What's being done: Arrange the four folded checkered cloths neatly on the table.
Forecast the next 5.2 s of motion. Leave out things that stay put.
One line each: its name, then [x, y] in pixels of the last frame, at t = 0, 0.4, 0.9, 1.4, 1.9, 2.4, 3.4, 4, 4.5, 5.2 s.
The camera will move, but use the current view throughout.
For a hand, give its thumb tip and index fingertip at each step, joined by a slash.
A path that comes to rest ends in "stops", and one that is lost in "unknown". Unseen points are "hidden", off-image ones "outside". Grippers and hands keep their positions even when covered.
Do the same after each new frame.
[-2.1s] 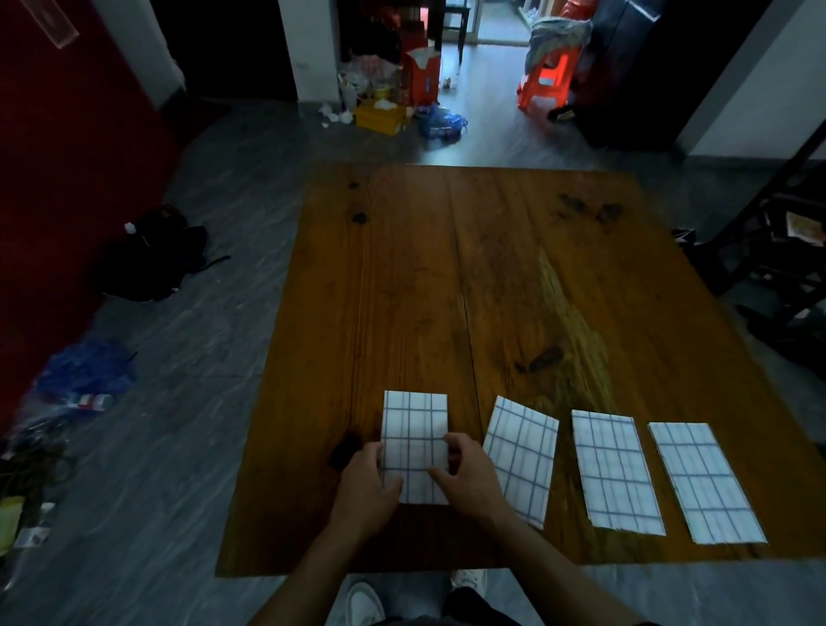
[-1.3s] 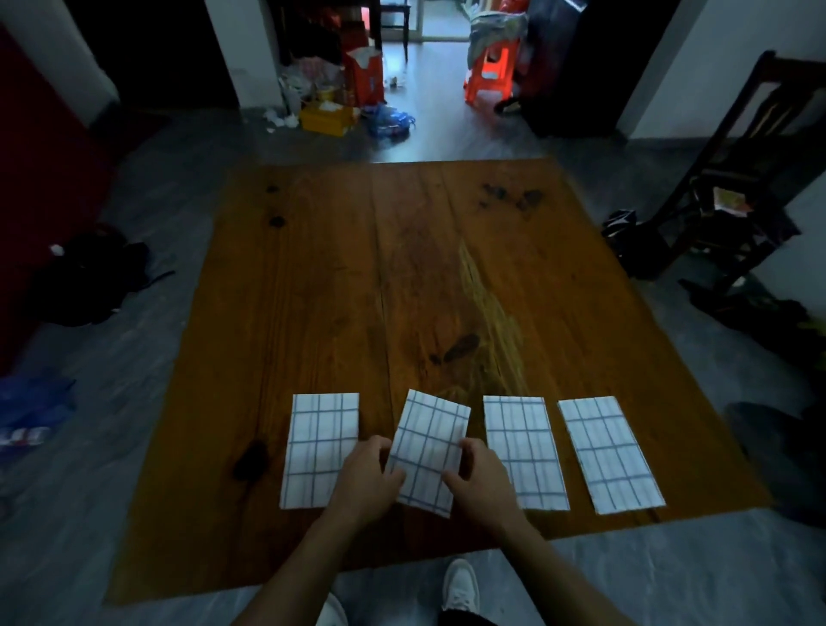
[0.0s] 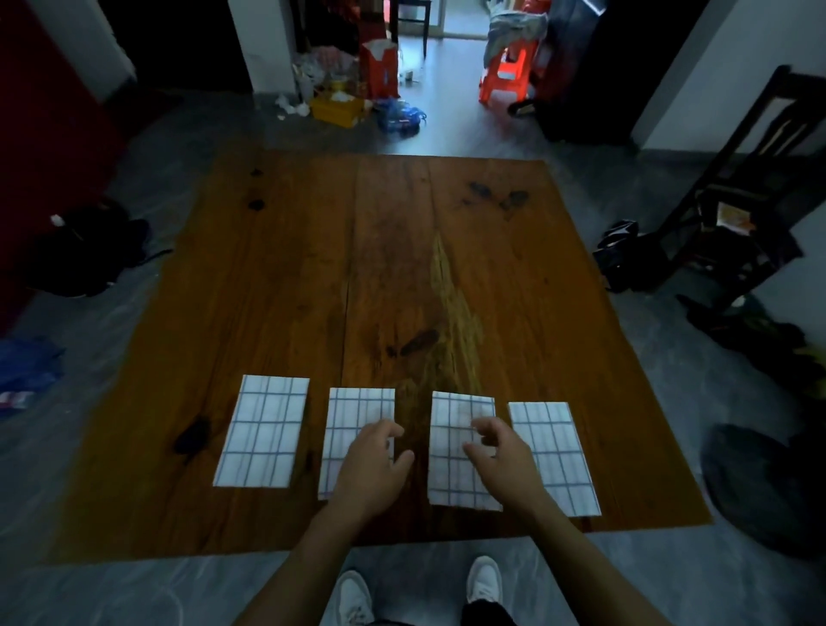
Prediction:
folded checkered cloth: [463, 449] [467, 449] [465, 450] [461, 448] [466, 448] [466, 448] [466, 448] [460, 448] [459, 448] [453, 430]
folded checkered cloth: [552, 457] [552, 457] [552, 457] [552, 457] [552, 457] [552, 456] [546, 434] stops
left hand: [411, 448]/[403, 424] [454, 457]/[439, 442] [455, 471]/[437, 451] [453, 478]/[434, 458] [501, 462]/[490, 439] [549, 471]/[531, 445] [527, 443]/[519, 428] [489, 560]/[490, 505] [481, 526]/[487, 494] [475, 496]/[478, 469]
right hand: [466, 443]/[471, 419] [498, 458]/[499, 445] [485, 466]/[489, 438] [478, 466]/[486, 435] [554, 456]/[558, 431] [578, 468]/[583, 446] [561, 461]/[565, 423] [539, 489]/[538, 441] stops

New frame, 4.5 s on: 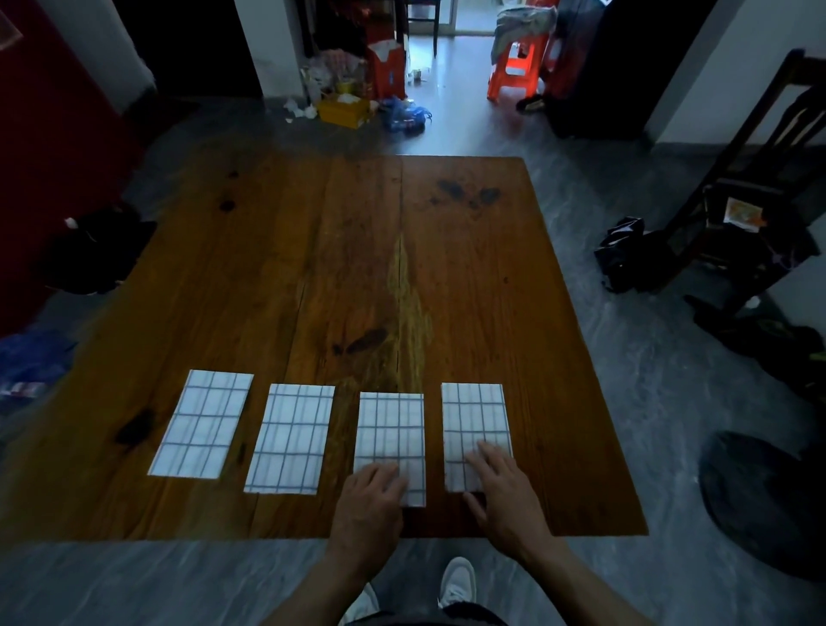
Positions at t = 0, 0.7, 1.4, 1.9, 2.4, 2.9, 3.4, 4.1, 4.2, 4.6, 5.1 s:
folded checkered cloth: [290, 438] [290, 438] [290, 438] [290, 438] [290, 437] [297, 436] [305, 431] stops
folded checkered cloth: [390, 447] [390, 429] stops
left hand: [401, 525]/[410, 493] [401, 496]/[406, 469] [402, 501]/[409, 476] [367, 479]/[361, 456] [285, 486]/[285, 452] [262, 507]/[275, 473] [271, 502]/[282, 463] [279, 500]/[289, 468] [278, 504]/[290, 471] [284, 501]/[292, 463] [258, 477]/[256, 442]
right hand: [463, 491]/[466, 444] [465, 492]/[467, 446] [463, 487]/[466, 442] [445, 460]/[445, 426] [376, 466]/[385, 429] [352, 498]/[371, 457] [353, 475]/[375, 440] [357, 481]/[369, 447] [357, 479]/[370, 444] [361, 471]/[373, 434] [342, 443]/[354, 410]

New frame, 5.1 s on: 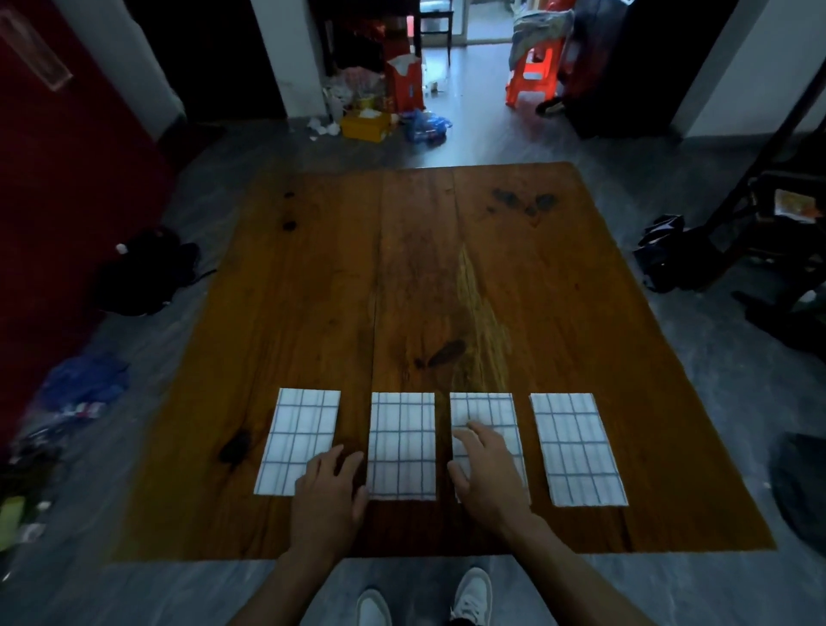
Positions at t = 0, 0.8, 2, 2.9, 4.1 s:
folded checkered cloth: [298, 440] [300, 441] [321, 441] stops
left hand: [364, 494]/[357, 460] [277, 464]/[277, 433] [307, 474]/[301, 432] [328, 513]/[332, 452] [336, 485]/[335, 447]
right hand: [448, 459]/[454, 425] [360, 463]/[370, 427] [376, 475]/[395, 442] [379, 476]/[397, 443] [371, 493]/[381, 466]

